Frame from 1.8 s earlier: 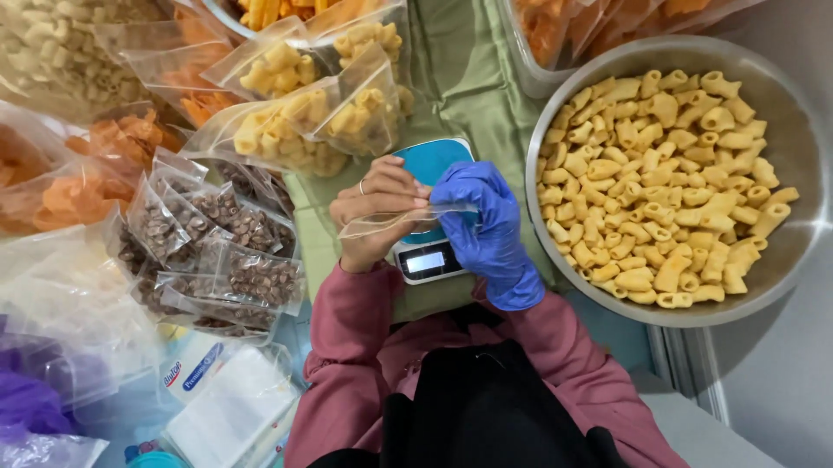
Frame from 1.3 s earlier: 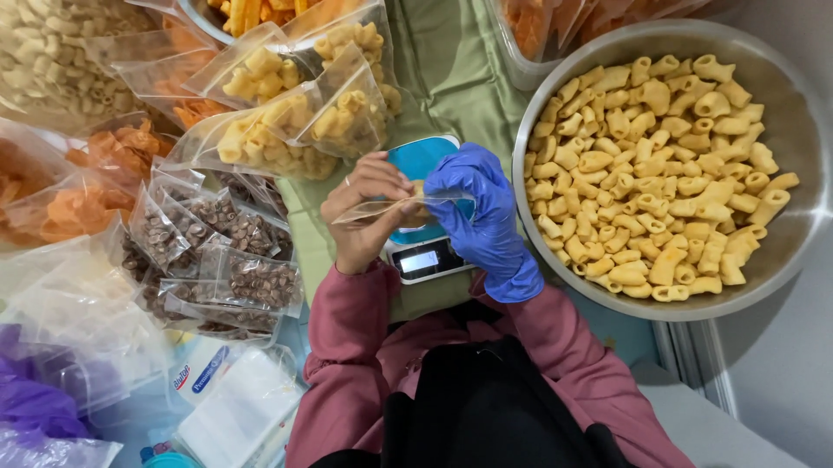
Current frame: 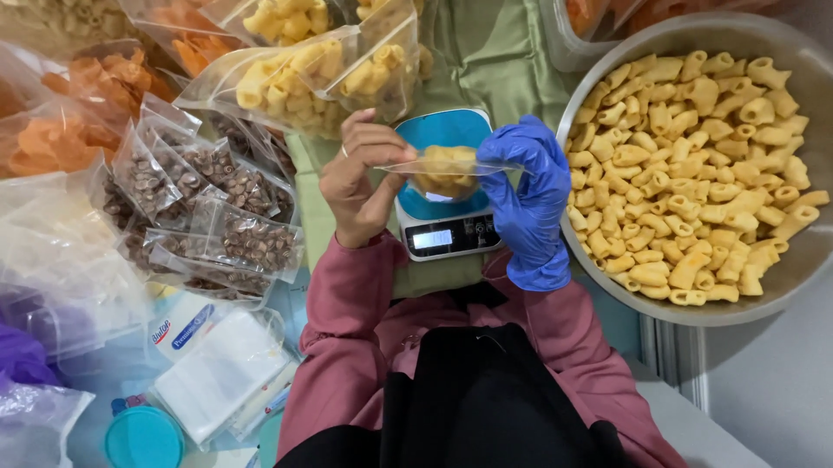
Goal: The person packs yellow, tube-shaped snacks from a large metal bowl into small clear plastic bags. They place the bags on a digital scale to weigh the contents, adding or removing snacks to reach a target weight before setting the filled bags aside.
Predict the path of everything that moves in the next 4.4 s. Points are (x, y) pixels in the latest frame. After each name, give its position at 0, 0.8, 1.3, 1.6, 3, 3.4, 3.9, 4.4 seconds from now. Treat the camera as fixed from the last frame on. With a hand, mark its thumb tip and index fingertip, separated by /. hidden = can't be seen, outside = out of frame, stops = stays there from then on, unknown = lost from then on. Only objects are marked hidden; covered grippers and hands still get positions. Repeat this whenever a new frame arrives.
left hand: (415, 162)/(415, 157) (433, 173)/(432, 163) (439, 168)/(434, 166) (427, 165)/(426, 155) (437, 171)/(435, 166) (402, 162)/(407, 154) (413, 162)/(417, 158) (423, 164)/(423, 160)
right hand: (473, 157)/(480, 155) (439, 171)/(462, 153) (438, 177)/(455, 162) (460, 170)/(482, 134) (432, 177)/(452, 158) (450, 171)/(458, 162) (435, 169)/(455, 158) (438, 172)/(451, 163)

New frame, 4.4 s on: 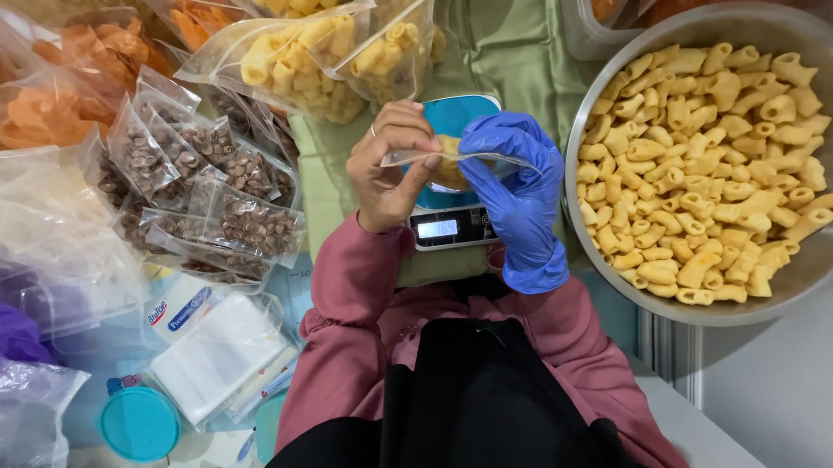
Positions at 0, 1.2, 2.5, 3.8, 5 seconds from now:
left hand: (440, 150)/(440, 145) (455, 156)/(448, 153) (462, 164)/(459, 158) (422, 144)/(417, 138) (449, 145)/(445, 136)
right hand: (453, 158)/(468, 149) (493, 155)/(497, 151) (467, 172)/(474, 152) (471, 148)/(497, 159) (503, 144)/(503, 135)

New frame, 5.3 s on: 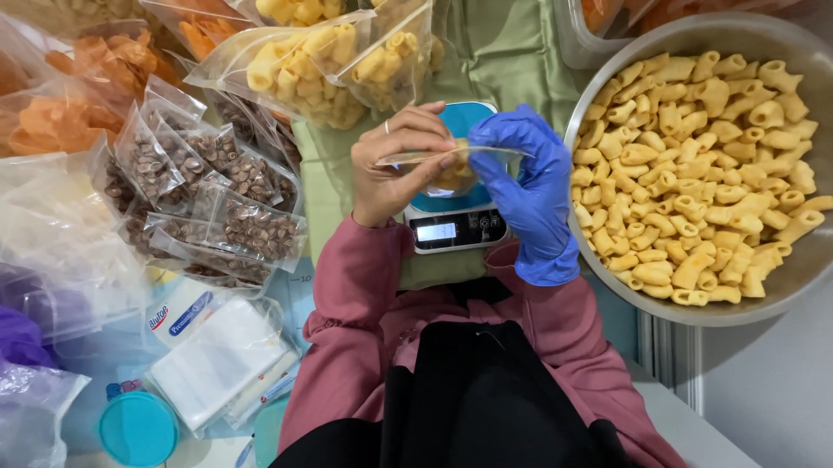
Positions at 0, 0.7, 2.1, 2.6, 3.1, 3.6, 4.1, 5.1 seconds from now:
small clear bag of yellow snacks: (452, 166) (448, 161) (436, 171) (438, 171) (446, 171) (430, 153) (411, 260) (301, 117)
left hand: (459, 156)/(452, 149) (437, 143)/(435, 139) (410, 144)/(413, 136) (403, 143)/(413, 131) (407, 159)/(410, 147) (406, 111)/(417, 104) (446, 206)/(448, 222) (231, 136)/(232, 118)
right hand: (471, 146)/(477, 141) (465, 138)/(479, 140) (474, 138)/(456, 140) (462, 168)/(447, 157) (470, 138)/(461, 145) (475, 190)/(463, 170) (450, 238)/(454, 233) (687, 204)/(698, 194)

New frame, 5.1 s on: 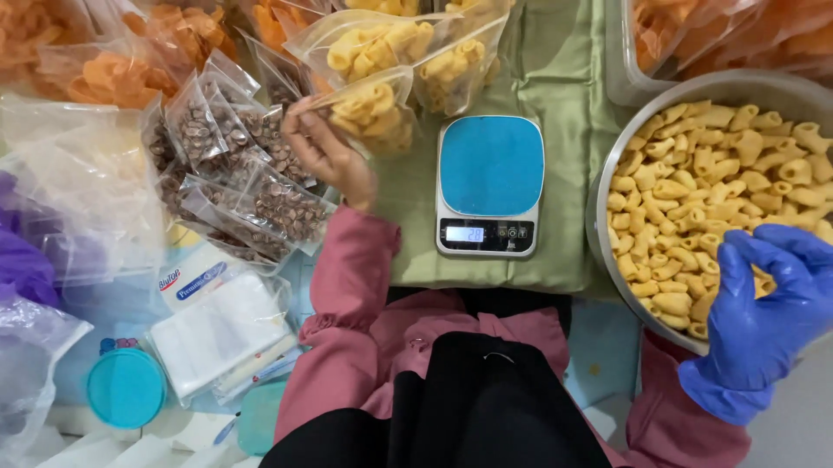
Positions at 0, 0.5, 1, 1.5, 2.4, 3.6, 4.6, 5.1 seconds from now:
larger clear bag of yellow snacks: (371, 49) (371, 49) (358, 31) (349, 32) (351, 45) (361, 46) (368, 51) (374, 51)
left hand: (308, 116)/(312, 100) (318, 125)/(294, 99) (314, 36)/(304, 26) (308, 23)/(302, 12) (317, 29)/(311, 24) (319, 24)/(315, 20) (340, 19)/(337, 11) (320, 22)/(314, 17)
right hand: (723, 253)/(736, 244) (691, 230)/(703, 208) (497, 72)/(502, 25) (344, 27)/outside (343, 24)/(335, 7) outside (342, 3)/outside outside

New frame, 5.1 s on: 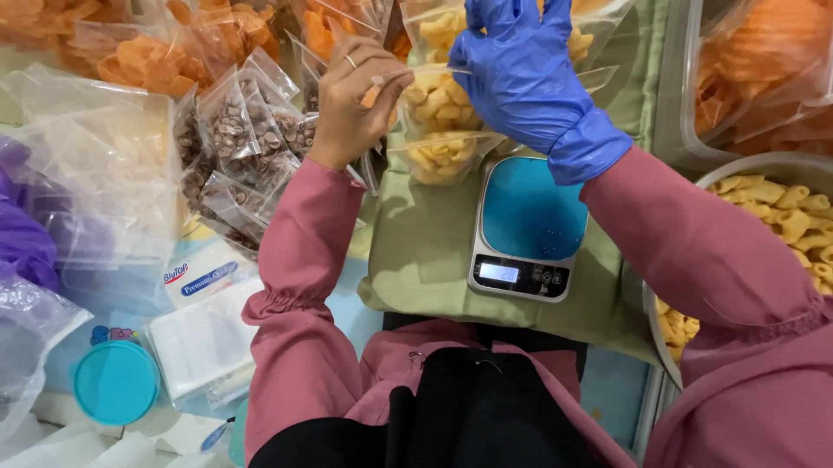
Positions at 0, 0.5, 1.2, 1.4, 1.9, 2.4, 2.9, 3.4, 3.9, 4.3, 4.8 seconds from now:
larger clear bag of yellow snacks: (439, 100) (439, 96) (467, 123) stops
empty clear zip bag: hidden hidden hidden hidden hidden hidden hidden (234, 305) (210, 311) (175, 263) (242, 218)
left hand: (409, 76)/(406, 72) (397, 76)/(397, 73) (384, 107)/(367, 60) (353, 154)/(336, 122) (430, 239)/(443, 224) (378, 285)/(381, 250) (266, 316)/(243, 297) (229, 312)/(222, 316) (226, 334)/(167, 323) (188, 338)/(174, 326) (262, 302)/(257, 301)
right hand: (458, 59)/(463, 58) (483, 52)/(491, 50) unknown

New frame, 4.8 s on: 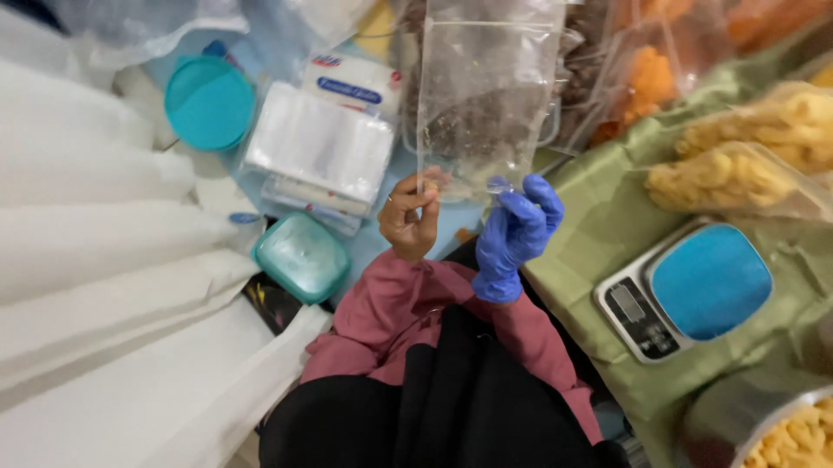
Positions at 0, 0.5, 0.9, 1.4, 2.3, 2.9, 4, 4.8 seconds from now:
empty clear zip bag: (484, 99) (645, 242) (741, 288) (797, 329) (792, 325) (799, 338) (791, 370) (801, 431)
left hand: (442, 194)/(438, 190) (652, 296)/(707, 205) (753, 338)/outside (730, 398)/outside (729, 396)/outside (732, 400)/outside (713, 401)/outside (719, 422)/outside
right hand: (499, 186)/(504, 198) (645, 333)/(646, 345) (688, 407)/(716, 402) (624, 383)/(657, 371) (617, 376)/(655, 367) (618, 371)/(658, 365) outside outside

